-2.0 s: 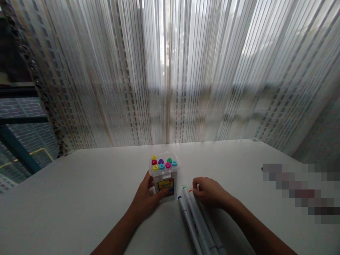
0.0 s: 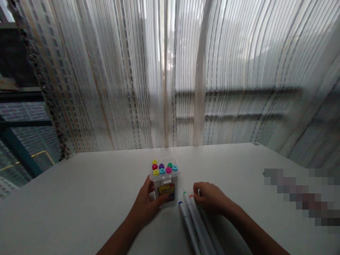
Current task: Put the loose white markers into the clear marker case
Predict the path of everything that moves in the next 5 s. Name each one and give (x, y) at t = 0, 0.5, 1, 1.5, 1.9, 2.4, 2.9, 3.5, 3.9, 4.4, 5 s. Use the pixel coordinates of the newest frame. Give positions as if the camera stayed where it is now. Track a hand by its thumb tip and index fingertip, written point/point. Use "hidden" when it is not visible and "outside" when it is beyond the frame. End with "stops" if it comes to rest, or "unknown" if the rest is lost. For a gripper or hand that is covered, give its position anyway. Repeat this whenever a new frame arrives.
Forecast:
white marker with black ends: (212, 232) (212, 232) (212, 232) (212, 232) (212, 232) (212, 232) (209, 234) (206, 168) (160, 146) (162, 162) (162, 162)
right hand: (193, 195)/(195, 197) (195, 195)/(195, 197) (194, 194)/(195, 196) (194, 194)/(195, 196) (194, 194)/(195, 197) (193, 194)/(194, 196) (193, 197)/(192, 197) (209, 142)/(206, 142) (160, 128)/(161, 132) (161, 157)/(162, 165) (185, 190)/(187, 191)

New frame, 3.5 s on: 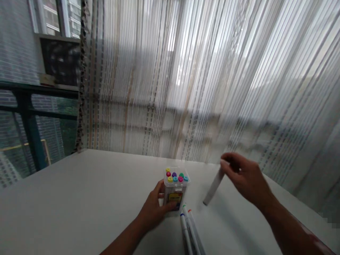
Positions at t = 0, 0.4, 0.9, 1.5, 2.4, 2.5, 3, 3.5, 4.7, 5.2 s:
white marker with black ends: (215, 185) (178, 158) (173, 172) stops
left hand: (175, 202)/(171, 182) (175, 203)/(172, 182) (176, 202)/(172, 183) (175, 202)/(170, 188) (176, 204)/(170, 189) (176, 204)/(170, 189) (177, 204)/(171, 189) (176, 203)/(170, 188) (173, 198)/(172, 187) (175, 194)/(173, 184)
right hand: (219, 162)/(216, 162) (181, 144)/(180, 147) (174, 168)/(174, 175) (188, 205)/(188, 206) (189, 210)/(186, 210) (189, 210)/(186, 209) stops

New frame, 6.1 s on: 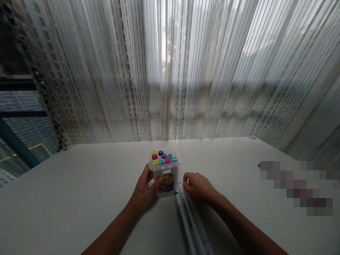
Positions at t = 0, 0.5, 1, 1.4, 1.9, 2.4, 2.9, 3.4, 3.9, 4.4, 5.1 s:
left hand: (164, 175)/(163, 164) (166, 177)/(163, 164) (166, 177)/(163, 164) (167, 178)/(163, 165) (168, 180)/(162, 165) (163, 174)/(163, 164) (162, 173)/(163, 164) (163, 174)/(163, 164) (164, 176)/(163, 165) stops

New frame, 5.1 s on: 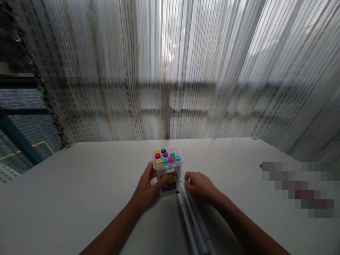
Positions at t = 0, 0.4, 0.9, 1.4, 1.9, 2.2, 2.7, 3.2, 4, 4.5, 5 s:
left hand: (167, 175)/(165, 162) (170, 179)/(165, 164) (171, 181)/(166, 166) (172, 183)/(166, 166) (172, 183)/(166, 167) (172, 184)/(166, 167) (172, 183)/(166, 167) (172, 184)/(166, 167) (171, 184)/(163, 171) (170, 183)/(161, 173) (172, 185)/(163, 170)
right hand: (187, 181)/(186, 184) (187, 181)/(185, 183) (187, 180)/(185, 183) (187, 181)/(185, 184) (187, 181)/(185, 183) (186, 181)/(185, 183) (187, 180)/(185, 183) (186, 180)/(185, 183) (180, 185)/(183, 184) (182, 188)/(182, 187) (185, 185)/(182, 186)

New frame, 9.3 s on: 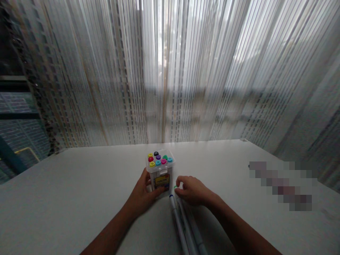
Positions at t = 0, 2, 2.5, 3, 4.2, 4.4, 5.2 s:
white marker with orange ends: (194, 227) (194, 227) (194, 227) (194, 227) (165, 140) (162, 147) (163, 154)
white marker with green ends: (186, 221) (180, 221) stops

